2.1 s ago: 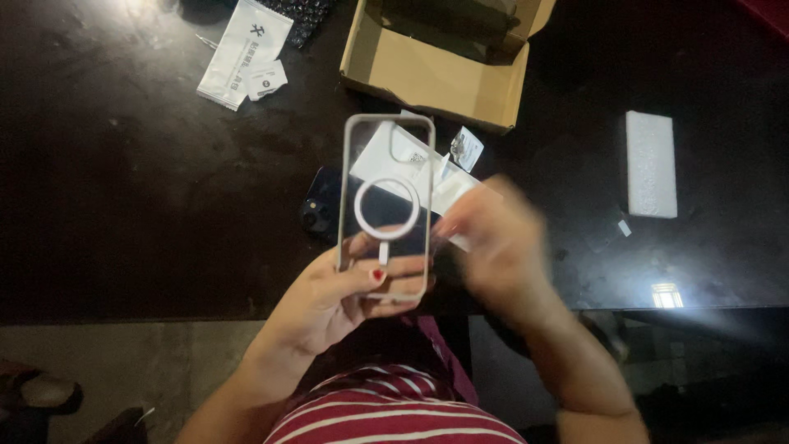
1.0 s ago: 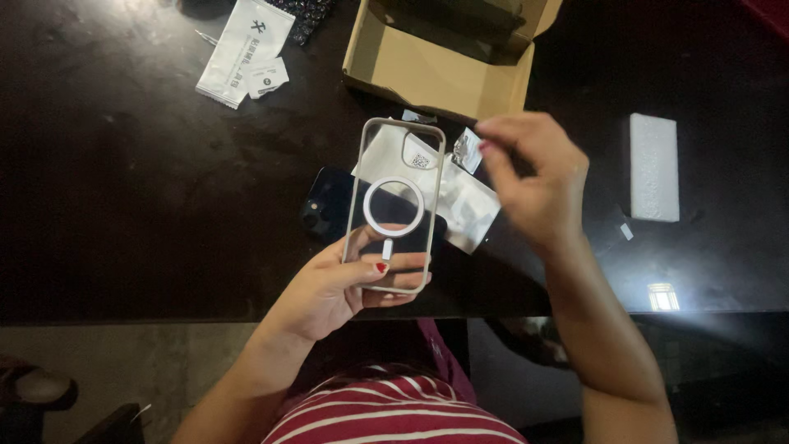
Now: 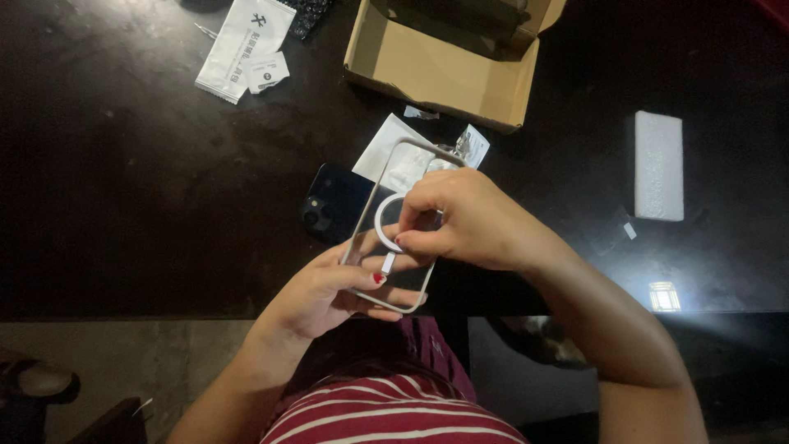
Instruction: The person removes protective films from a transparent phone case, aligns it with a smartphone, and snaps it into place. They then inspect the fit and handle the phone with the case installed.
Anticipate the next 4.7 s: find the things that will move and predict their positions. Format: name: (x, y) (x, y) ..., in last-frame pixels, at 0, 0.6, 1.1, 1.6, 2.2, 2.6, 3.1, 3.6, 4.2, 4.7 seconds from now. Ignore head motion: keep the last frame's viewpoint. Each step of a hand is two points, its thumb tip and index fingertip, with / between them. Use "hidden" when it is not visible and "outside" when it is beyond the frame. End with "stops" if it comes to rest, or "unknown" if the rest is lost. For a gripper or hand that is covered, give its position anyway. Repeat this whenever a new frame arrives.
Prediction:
left hand: (372, 276)/(404, 230) (381, 280)/(409, 232) (375, 282)/(404, 239) (382, 281)/(410, 240) (379, 283)/(408, 241) (380, 285)/(409, 245) (381, 282)/(408, 249) (382, 284)/(414, 246) (379, 287)/(412, 247) (379, 281)/(407, 241)

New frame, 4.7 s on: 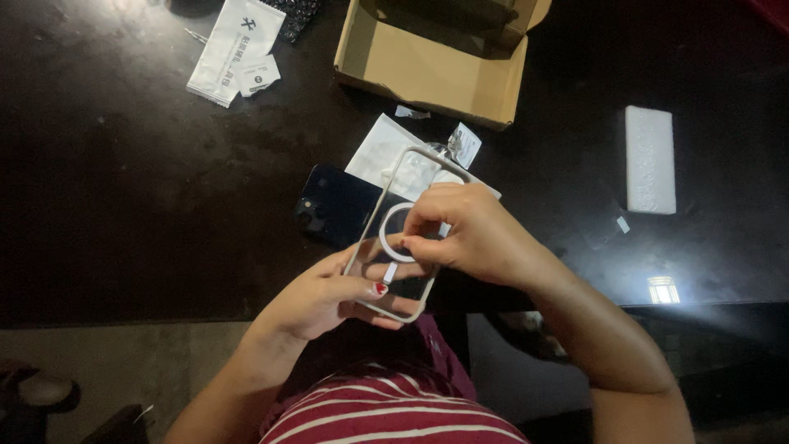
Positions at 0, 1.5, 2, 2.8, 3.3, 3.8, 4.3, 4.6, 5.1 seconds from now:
transparent phone case with magnetic ring: (407, 233) (396, 213) (372, 242) (369, 249) (376, 259) (345, 223) (376, 235) (390, 242) (393, 252)
clear protective film: hidden hidden hidden (383, 241) (388, 255) (403, 317) (442, 177) (428, 168) hidden
left hand: (379, 283)/(407, 242) (385, 279)/(399, 231) (307, 207)/(385, 186) (298, 196)/(385, 190) (329, 205)/(397, 216) (267, 200)/(342, 165) (309, 205)/(352, 183) (324, 208)/(349, 205) (339, 210)/(343, 196)
right hand: (407, 244)/(414, 238) (383, 227)/(386, 216) (369, 251)/(370, 236) (403, 255)/(388, 227) (399, 269)/(392, 242) (437, 328)/(428, 313) (473, 182)/(472, 176) (478, 176)/(471, 172) (428, 260)/(407, 237)

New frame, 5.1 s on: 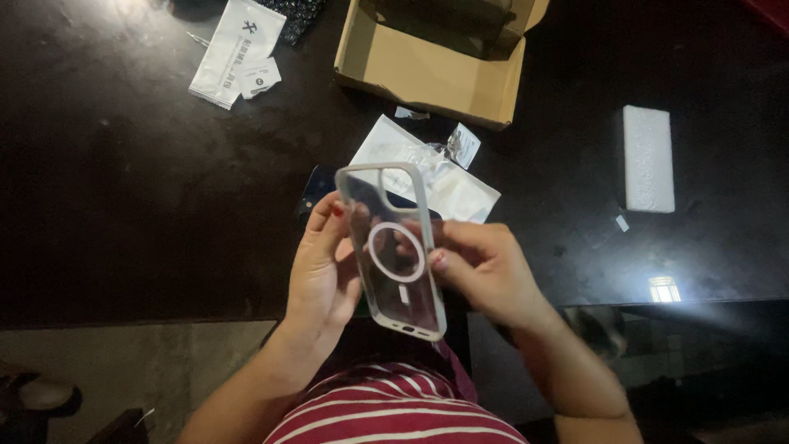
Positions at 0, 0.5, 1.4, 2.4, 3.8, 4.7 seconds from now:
transparent phone case with magnetic ring: (394, 250) (361, 248) (381, 268) (381, 280) (380, 283) (394, 230)
left hand: (340, 210)/(344, 196) (278, 235)/(393, 185) (296, 212)/(421, 211) (317, 208)/(433, 228) (325, 209)/(435, 241) (318, 215)/(368, 177)
right hand: (428, 259)/(407, 236) (399, 240)/(396, 213) (427, 204)/(399, 168) (433, 200)/(400, 182) (444, 223)/(400, 185) (380, 232)/(378, 165)

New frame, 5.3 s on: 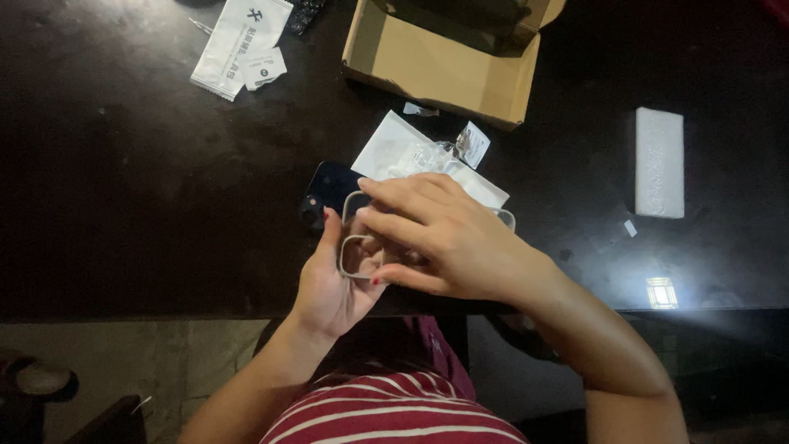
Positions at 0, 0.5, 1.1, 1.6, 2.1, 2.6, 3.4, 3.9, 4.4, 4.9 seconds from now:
transparent phone case with magnetic ring: (425, 241) (423, 241) (425, 245) (426, 246) (427, 258) (432, 293) (443, 319) (438, 321) (436, 330) (436, 332)
left hand: (325, 214)/(378, 212) (325, 207)/(389, 202) (330, 210)/(393, 204) (335, 204)/(384, 209) (338, 214)/(395, 220) (353, 213)/(415, 236) (373, 231)/(421, 265) (368, 227)/(419, 263) (374, 232)/(418, 268) (375, 236)/(417, 272)
right hand: (381, 279)/(363, 219) (386, 235)/(363, 198) (377, 267)/(351, 236) (392, 261)/(363, 230) (385, 210)/(379, 206) (395, 208)/(395, 215) (409, 225)/(405, 233) (407, 223)/(405, 228) (408, 230)/(404, 236) (411, 233)/(405, 238)

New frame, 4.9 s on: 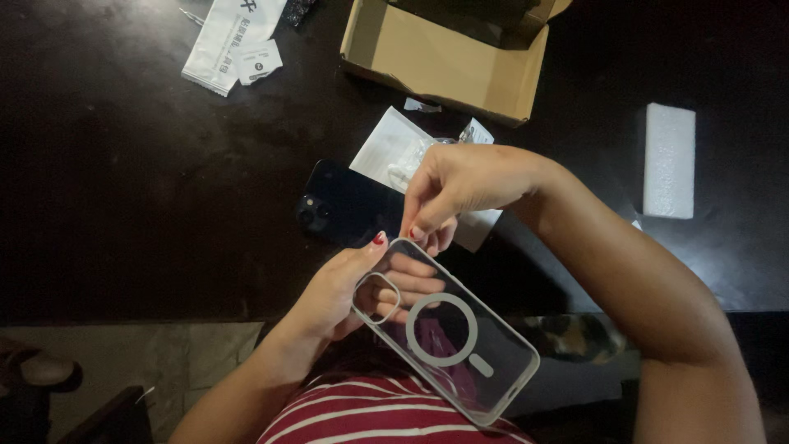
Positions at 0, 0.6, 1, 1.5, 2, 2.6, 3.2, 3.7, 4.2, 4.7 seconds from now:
transparent phone case with magnetic ring: (443, 331) (443, 328) (442, 330) (442, 329) (439, 316) (436, 277) (430, 265) (427, 235) (421, 235) (414, 242)
left hand: (377, 234)/(422, 269) (376, 233)/(420, 268) (377, 235)/(420, 269) (373, 234)/(419, 268) (361, 225)/(414, 259) (360, 225)/(374, 240) (334, 219)/(374, 228) (382, 251)/(397, 214) (383, 254)/(390, 226) (359, 231)/(384, 221)
right hand: (415, 230)/(408, 236) (419, 228)/(411, 234) (416, 232)/(406, 240) (416, 232)/(410, 236) (442, 224)/(430, 238) (449, 251)/(419, 239) (462, 233)/(424, 218) (470, 210)/(437, 194) (471, 222)/(444, 187) (460, 231)/(435, 204)

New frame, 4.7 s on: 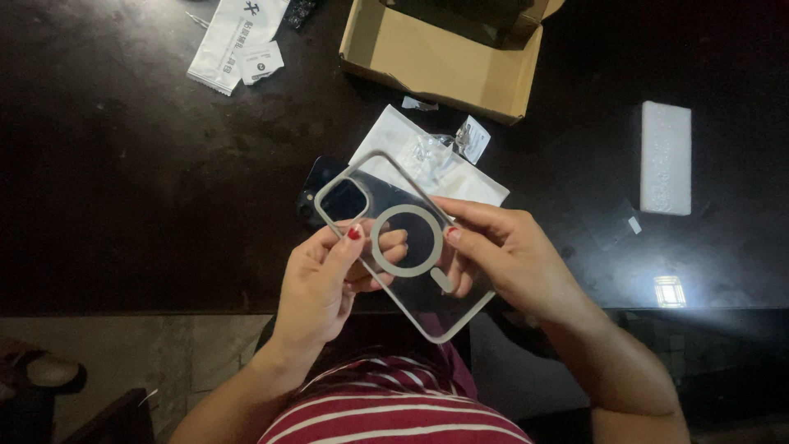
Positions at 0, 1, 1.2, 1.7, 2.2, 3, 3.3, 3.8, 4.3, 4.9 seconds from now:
transparent phone case with magnetic ring: (407, 243) (376, 215) (363, 220) (378, 264) (371, 265) (372, 275) (371, 277) (364, 280) (363, 288) (376, 253)
left hand: (353, 231)/(378, 223) (298, 194)/(394, 171) (313, 196)/(382, 175) (378, 274)/(381, 219) (372, 261)/(376, 216) (368, 264)/(380, 225) (370, 264)/(381, 226) (363, 266)/(384, 229) (362, 270)/(384, 235) (367, 251)/(376, 226)
right hand: (452, 233)/(428, 206) (432, 230)/(423, 183) (444, 226)/(430, 194) (432, 196)/(412, 170) (411, 220)/(401, 183) (441, 197)/(418, 188) (434, 217)/(416, 197) (442, 210)/(419, 198) (444, 215)/(419, 208) (435, 185)/(425, 167)

